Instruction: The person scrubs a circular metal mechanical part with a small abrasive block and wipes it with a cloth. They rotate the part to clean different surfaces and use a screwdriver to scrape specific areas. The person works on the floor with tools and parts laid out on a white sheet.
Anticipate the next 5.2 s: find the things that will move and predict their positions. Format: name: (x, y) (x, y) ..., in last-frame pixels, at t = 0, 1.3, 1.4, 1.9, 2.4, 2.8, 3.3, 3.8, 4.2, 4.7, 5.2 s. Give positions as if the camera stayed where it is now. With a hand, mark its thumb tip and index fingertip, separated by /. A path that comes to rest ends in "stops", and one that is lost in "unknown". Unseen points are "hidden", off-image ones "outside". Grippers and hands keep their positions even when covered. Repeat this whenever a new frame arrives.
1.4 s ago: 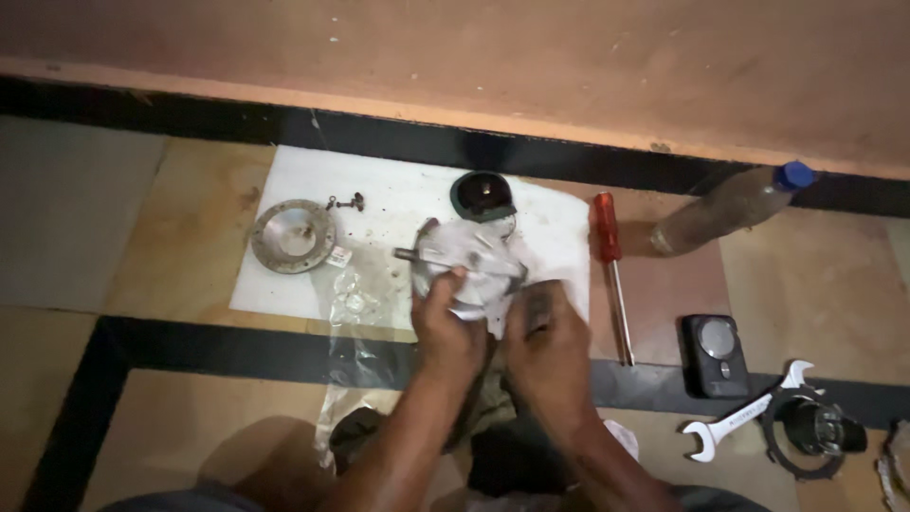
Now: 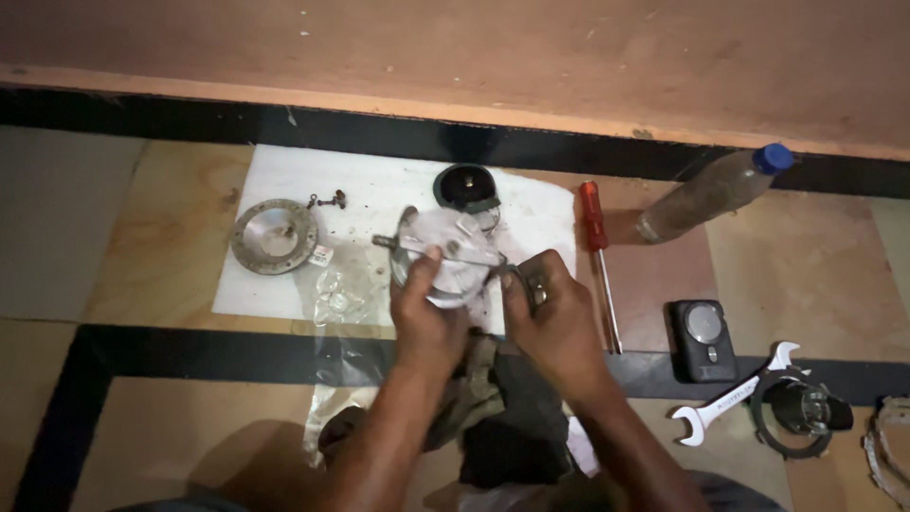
round silver metal housing with side nozzles: (448, 256) (483, 259) (475, 252) (470, 257) (460, 250) (472, 241) (456, 250) (482, 267) (468, 256) stops
small dark blue-grey abrasive block: (520, 284) (543, 272) (528, 294) (529, 276) (526, 291) (530, 276) (518, 302) (539, 276) (530, 298) stops
left hand: (430, 258)/(430, 217) (483, 284)/(483, 223) (471, 280)/(466, 210) (465, 282)/(467, 214) (435, 257)/(448, 203) (456, 257)/(464, 214) (453, 254)/(452, 221) (489, 269)/(453, 225) (474, 254)/(439, 214) (481, 260)/(442, 217) (479, 262)/(443, 226)
right hand: (510, 281)/(528, 284) (538, 266)/(546, 270) (529, 269)/(543, 275) (528, 271)/(539, 273) (530, 259)/(518, 271) (525, 276)/(533, 270) (528, 267)/(537, 268) (535, 261)/(540, 263) (536, 259)/(538, 266) (533, 268)/(537, 270) (526, 272)/(536, 261)

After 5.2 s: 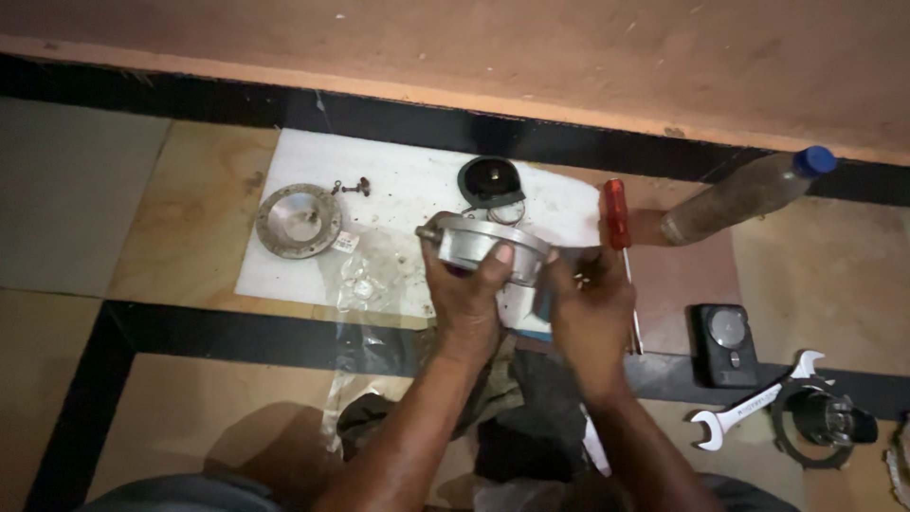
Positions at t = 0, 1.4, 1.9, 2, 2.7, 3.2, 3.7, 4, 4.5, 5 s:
round silver metal housing with side nozzles: (492, 247) (492, 254) (477, 244) (485, 248) (479, 254) (480, 251) (476, 246) (477, 235) (467, 246) (486, 263)
small dark blue-grey abrasive block: (547, 289) (544, 284) (528, 284) (537, 280) (542, 278) (539, 269) (533, 306) (539, 270) (548, 295) (547, 269)
left hand: (506, 253)/(467, 216) (508, 258)/(462, 220) (495, 249)/(448, 213) (494, 252)/(451, 212) (485, 256)/(454, 220) (483, 257)/(453, 224) (471, 248)/(459, 202) (415, 241)/(455, 207) (434, 248)/(447, 198) (447, 267)/(463, 240)
right hand: (550, 266)/(559, 255) (550, 267)/(551, 276) (532, 261)/(546, 265) (535, 265)/(535, 272) (543, 272)/(547, 278) (534, 276)/(539, 277) (539, 275)/(541, 281) (535, 276)/(543, 266) (552, 266)/(556, 277) (538, 264)/(534, 282)

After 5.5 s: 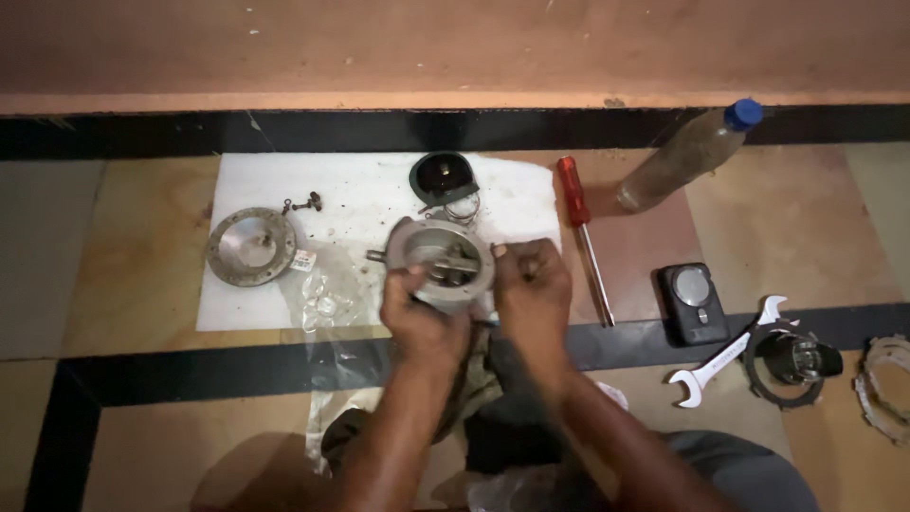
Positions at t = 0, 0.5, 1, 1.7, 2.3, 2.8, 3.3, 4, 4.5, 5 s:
round silver metal housing with side nozzles: (442, 262) (415, 256) (453, 264) (440, 260) (436, 259) (435, 255) (425, 254) (452, 259) (435, 256) (418, 250)
small dark blue-grey abrasive block: (500, 260) (493, 298) (516, 265) (500, 277) (504, 268) (496, 289) (518, 276) (512, 288) (536, 248) (510, 267)
left hand: (410, 272)/(421, 240) (376, 267)/(387, 214) (409, 274)/(428, 223) (400, 273)/(416, 221) (401, 271)/(413, 220) (396, 267)/(414, 216) (387, 264)/(403, 217) (415, 275)/(439, 216) (387, 273)/(448, 206) (363, 251)/(423, 207)
right hand: (496, 259)/(498, 274) (502, 277)/(510, 282) (516, 253)/(524, 252) (507, 262)/(508, 264) (513, 261)/(533, 228) (504, 262)/(514, 263) (518, 250)/(530, 254) (514, 270)/(521, 267) (553, 244)/(543, 228) (513, 251)/(506, 256)

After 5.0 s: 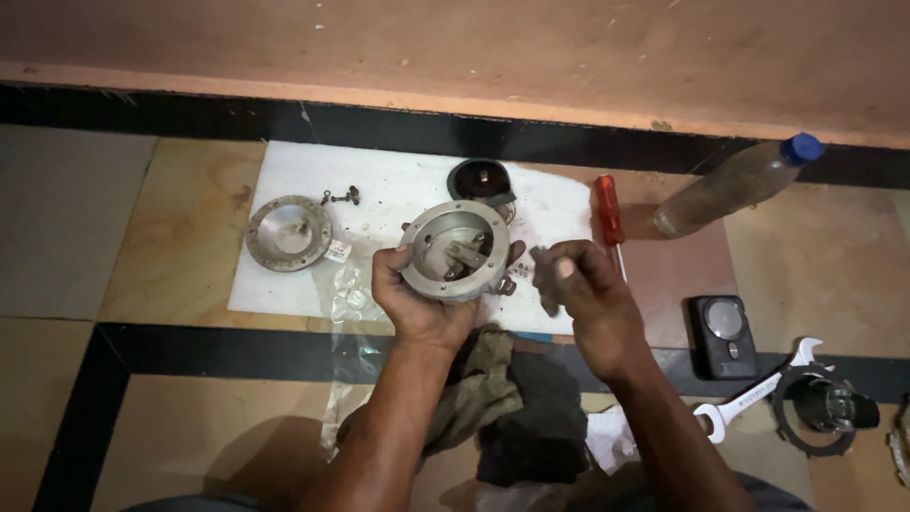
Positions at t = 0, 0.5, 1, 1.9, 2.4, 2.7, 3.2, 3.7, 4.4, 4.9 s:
round silver metal housing with side nozzles: (455, 250) (469, 261) (470, 261) (470, 264) (474, 263) (471, 267) (474, 267) (473, 266) (451, 253) (470, 265)
small dark blue-grey abrasive block: (546, 277) (519, 283) (510, 294) (516, 274) (502, 284) (513, 281) (495, 283) (501, 289) (529, 273) (534, 294)
left hand: (403, 246)/(463, 208) (412, 234)/(481, 225) (412, 233)/(473, 218) (418, 237)/(468, 229) (417, 239)/(462, 232) (416, 241)/(462, 238) (419, 244)/(460, 238) (413, 240)/(457, 230) (399, 241)/(456, 219) (451, 275)/(450, 246)
right hand: (551, 261)/(542, 265) (533, 284)/(532, 280) (517, 290)/(518, 281) (521, 283)/(522, 268) (512, 287)/(508, 275) (517, 290)/(515, 276) (508, 290)/(502, 275) (514, 289)/(513, 277) (530, 282)/(529, 269) (531, 275)/(531, 274)

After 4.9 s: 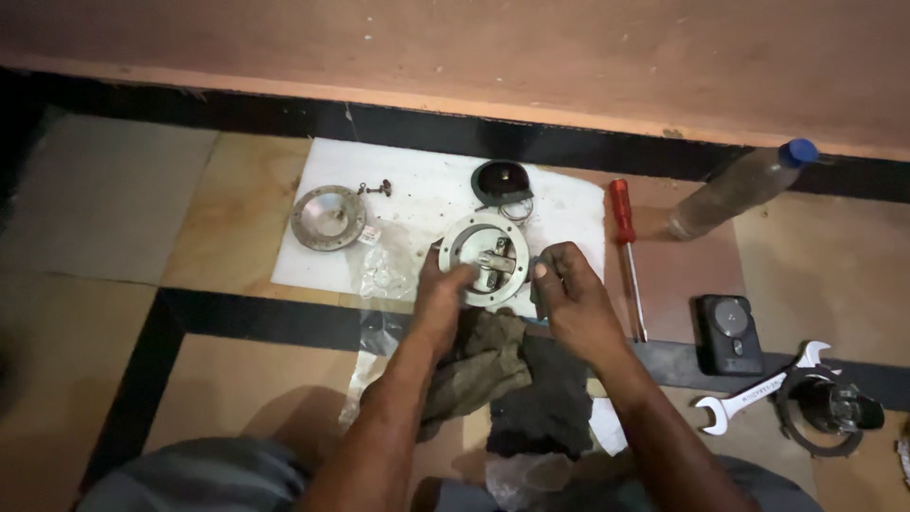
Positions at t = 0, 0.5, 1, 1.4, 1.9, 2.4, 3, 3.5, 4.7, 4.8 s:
round silver metal housing with side nozzles: (483, 259) (493, 292) (487, 278) (498, 278) (501, 289) (494, 304) (497, 299) (497, 302) (503, 305) (508, 302)
small dark blue-grey abrasive block: (540, 284) (518, 277) (583, 248) (567, 281) (536, 282) (561, 281) (527, 277) (514, 285) (552, 286) (538, 296)
left hand: (466, 266)/(466, 241) (510, 335)/(488, 251) (500, 288)/(477, 262) (504, 294)/(485, 266) (516, 318)/(508, 254) (511, 336)/(498, 280) (511, 326)/(502, 279) (510, 330)/(506, 278) (515, 350)/(511, 257) (515, 345)/(505, 250)
right hand: (538, 267)/(538, 267) (521, 282)/(524, 271) (576, 254)/(569, 252) (565, 271)/(573, 271) (534, 283)/(534, 275) (559, 283)/(563, 279) (530, 280)/(534, 276) (528, 291)/(519, 283) (550, 292)/(564, 293) (545, 295)/(550, 294)

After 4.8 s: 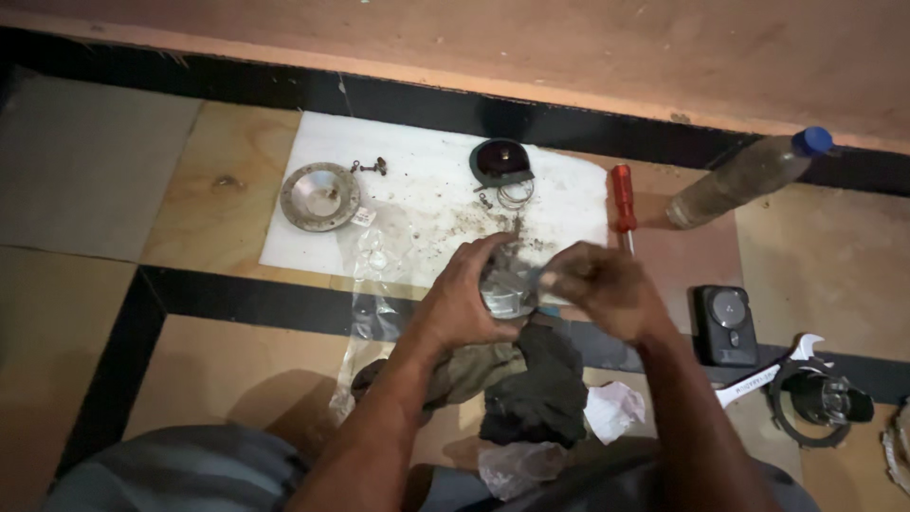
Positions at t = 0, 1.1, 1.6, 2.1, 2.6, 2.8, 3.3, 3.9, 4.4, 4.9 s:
round silver metal housing with side nozzles: (508, 284) (504, 268) (516, 252) (497, 249) (508, 257) (514, 259) (515, 258) (517, 262) (514, 259) (507, 253)
small dark blue-grey abrasive block: (537, 279) (539, 254) (584, 249) (563, 244) (536, 246) (537, 246) (534, 248) (536, 254) (535, 247) (550, 239)
left hand: (513, 328)/(506, 231) (525, 293)/(518, 252) (544, 269)/(525, 232) (525, 267)/(503, 232) (526, 277)/(508, 237) (524, 287)/(507, 242) (514, 275)/(508, 242) (518, 279)/(512, 248) (522, 272)/(511, 242) (522, 275)/(508, 236)
right hand: (545, 278)/(550, 277) (549, 256)/(557, 253) (594, 248)/(586, 242) (560, 246)/(556, 242) (536, 240)/(538, 246) (537, 243)/(543, 247) (536, 250)/(542, 249) (538, 255)/(549, 263) (533, 246)/(539, 251) (546, 240)/(549, 246)

